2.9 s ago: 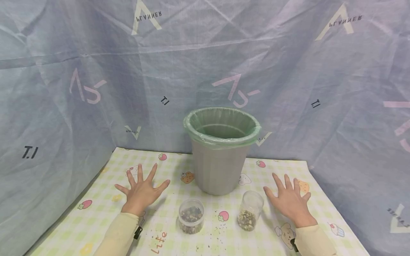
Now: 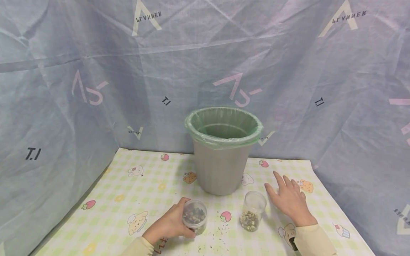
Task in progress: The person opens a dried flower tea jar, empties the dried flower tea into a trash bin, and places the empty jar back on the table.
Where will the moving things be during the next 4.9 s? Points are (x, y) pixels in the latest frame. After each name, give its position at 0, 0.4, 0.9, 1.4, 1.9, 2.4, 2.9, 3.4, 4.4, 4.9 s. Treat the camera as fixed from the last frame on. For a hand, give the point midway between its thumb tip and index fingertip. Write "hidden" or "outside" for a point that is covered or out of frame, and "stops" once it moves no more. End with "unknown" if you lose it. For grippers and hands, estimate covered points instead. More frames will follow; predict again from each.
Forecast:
wide clear jar of dried flower tea: (195, 218) (195, 218) (194, 217) (194, 207) (194, 190) (202, 180) (210, 174) (214, 176) (221, 180) (222, 182)
clear round plastic jar lid: (195, 212) (195, 212) (194, 210) (194, 199) (197, 184) (208, 176) (219, 171) (224, 174) (230, 176) (230, 176)
left hand: (195, 219) (195, 219) (195, 217) (194, 205) (196, 190) (205, 182) (213, 176) (218, 178) (223, 181) (224, 185)

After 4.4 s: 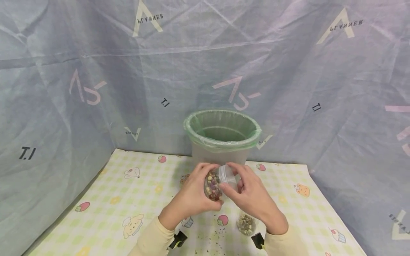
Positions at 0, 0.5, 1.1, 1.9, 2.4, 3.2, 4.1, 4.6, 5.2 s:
clear round plastic jar lid: (229, 179) (229, 179) (227, 181) (226, 184) (225, 186) (223, 188) (223, 189) (223, 189) (224, 186)
left hand: (222, 184) (222, 188) (221, 188) (220, 192) (219, 192) stops
right hand: (224, 176) (225, 176) (223, 177) (219, 181) (219, 182) (220, 188) (225, 194) (224, 194) (222, 178)

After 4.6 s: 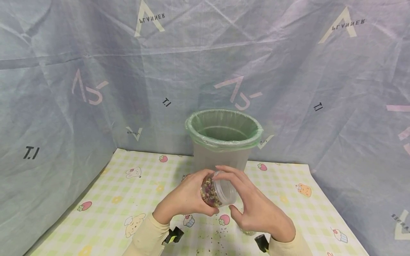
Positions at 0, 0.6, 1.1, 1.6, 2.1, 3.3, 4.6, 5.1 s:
right hand: (226, 193) (224, 177) (226, 173) (228, 176) (226, 179) (223, 180) (222, 183) (223, 185)

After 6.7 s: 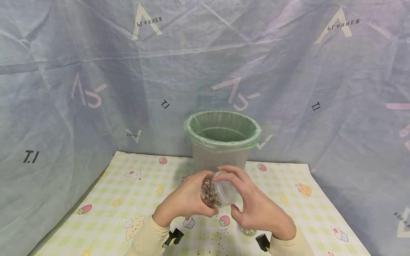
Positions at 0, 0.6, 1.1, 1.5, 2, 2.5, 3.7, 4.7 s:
wide clear jar of dried flower tea: (215, 191) (214, 190) (211, 187) (206, 183) (199, 176) (193, 167) (177, 153) (176, 153)
clear round plastic jar lid: (226, 188) (227, 188) (229, 186) (232, 188) (231, 190) (227, 193) (215, 204) (207, 213)
left hand: (217, 193) (217, 193) (213, 190) (208, 186) (203, 180) (199, 171) (184, 155) (184, 155)
right hand: (227, 195) (228, 193) (230, 191) (231, 191) (230, 192) (225, 196) (214, 204) (205, 214)

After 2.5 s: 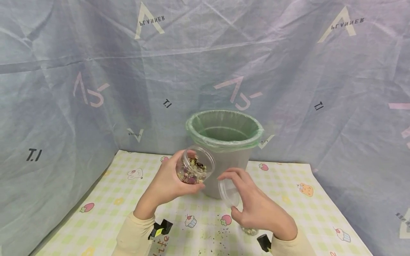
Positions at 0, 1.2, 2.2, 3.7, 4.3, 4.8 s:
wide clear jar of dried flower tea: (195, 166) (179, 153) stops
clear round plastic jar lid: (229, 193) (216, 204) (208, 212) (202, 226) (201, 229) (201, 231)
left hand: (201, 170) (187, 154) stops
right hand: (227, 195) (216, 204) (207, 213) (199, 229) (198, 234) (193, 242)

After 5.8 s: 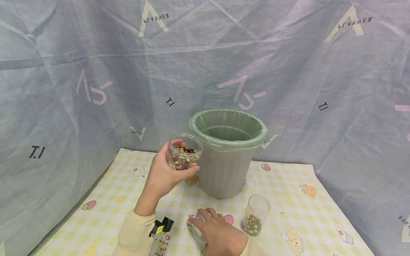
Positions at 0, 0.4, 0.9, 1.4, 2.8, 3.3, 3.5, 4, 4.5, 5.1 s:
wide clear jar of dried flower tea: (184, 153) (183, 153) (180, 152) (180, 152) (179, 152) (178, 151) (178, 152) (177, 149) (181, 136) (189, 119)
left hand: (192, 156) (190, 155) (188, 154) (188, 154) (186, 153) (185, 153) (185, 152) (184, 151) (188, 138) (195, 120)
right hand: (195, 237) (196, 228) (202, 211) (226, 186) (254, 141) stops

